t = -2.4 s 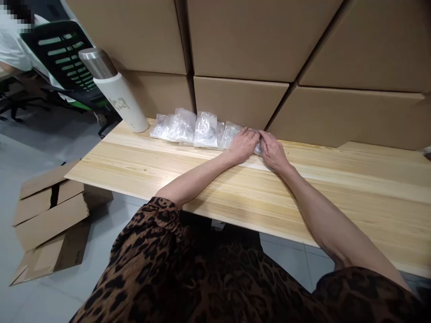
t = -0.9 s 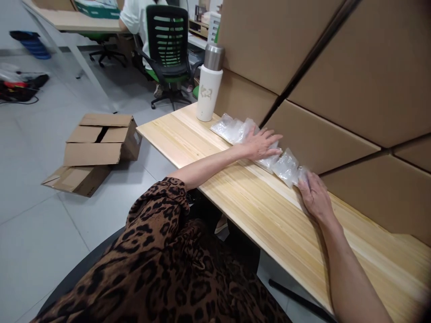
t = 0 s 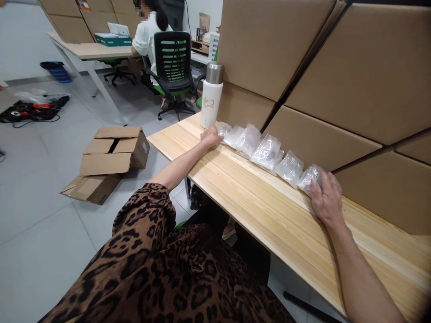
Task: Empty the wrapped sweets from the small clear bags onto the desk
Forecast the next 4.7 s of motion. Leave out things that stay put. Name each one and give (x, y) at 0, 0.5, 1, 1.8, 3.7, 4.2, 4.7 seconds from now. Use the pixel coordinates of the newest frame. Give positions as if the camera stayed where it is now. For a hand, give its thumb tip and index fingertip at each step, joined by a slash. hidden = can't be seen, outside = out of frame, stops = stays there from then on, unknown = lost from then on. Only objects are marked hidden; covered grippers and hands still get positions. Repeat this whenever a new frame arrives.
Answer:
clear plastic bag: (223, 132) (227, 150) (274, 176) (292, 179) hidden hidden (386, 258)
left hand: (222, 138)/(218, 136) (238, 159)/(227, 155) (281, 178)/(268, 167) (269, 177)/(262, 173) (260, 183)/(255, 162) (238, 151)/(230, 136) (238, 142)/(234, 141)
right hand: (310, 184)/(317, 173) (274, 186)/(276, 170) (273, 198)/(276, 185) (315, 189)/(308, 192) unknown

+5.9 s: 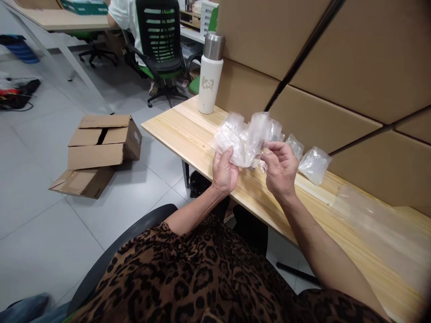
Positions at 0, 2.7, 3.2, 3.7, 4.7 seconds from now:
clear plastic bag: (244, 141) hidden hidden (358, 221) (358, 221)
clear plastic bag: (234, 121) (234, 121) (234, 121) (232, 125) (310, 145)
left hand: (231, 145)/(230, 133) (248, 171)/(247, 146) (246, 163)/(244, 138) (231, 131)/(227, 125) (330, 183)/(289, 151)

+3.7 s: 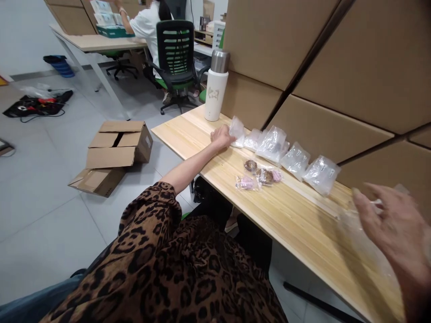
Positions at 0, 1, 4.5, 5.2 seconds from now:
clear plastic bag: (236, 132) (307, 152) outside outside
clear plastic bag: (273, 144) (273, 144) (279, 135) (271, 143)
left hand: (235, 137)/(232, 132) (327, 191)/(288, 159) (279, 154)/(283, 153) (267, 154)/(270, 144)
right hand: (344, 188)/(342, 183) (303, 169)/(305, 166) unknown

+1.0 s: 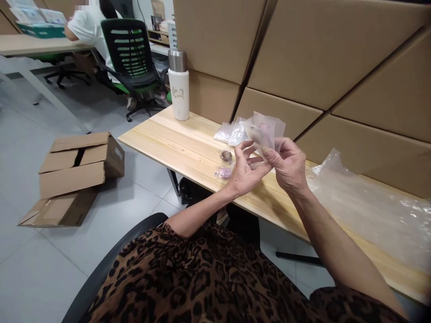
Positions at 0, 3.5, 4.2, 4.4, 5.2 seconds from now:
clear plastic bag: (264, 135) (356, 202) stops
clear plastic bag: (239, 131) (243, 125) (238, 133) (240, 137) (272, 110)
left hand: (283, 163)/(253, 143) (247, 142)/(250, 140) (236, 144)/(237, 134) (234, 147)/(234, 137) (241, 148)/(236, 140)

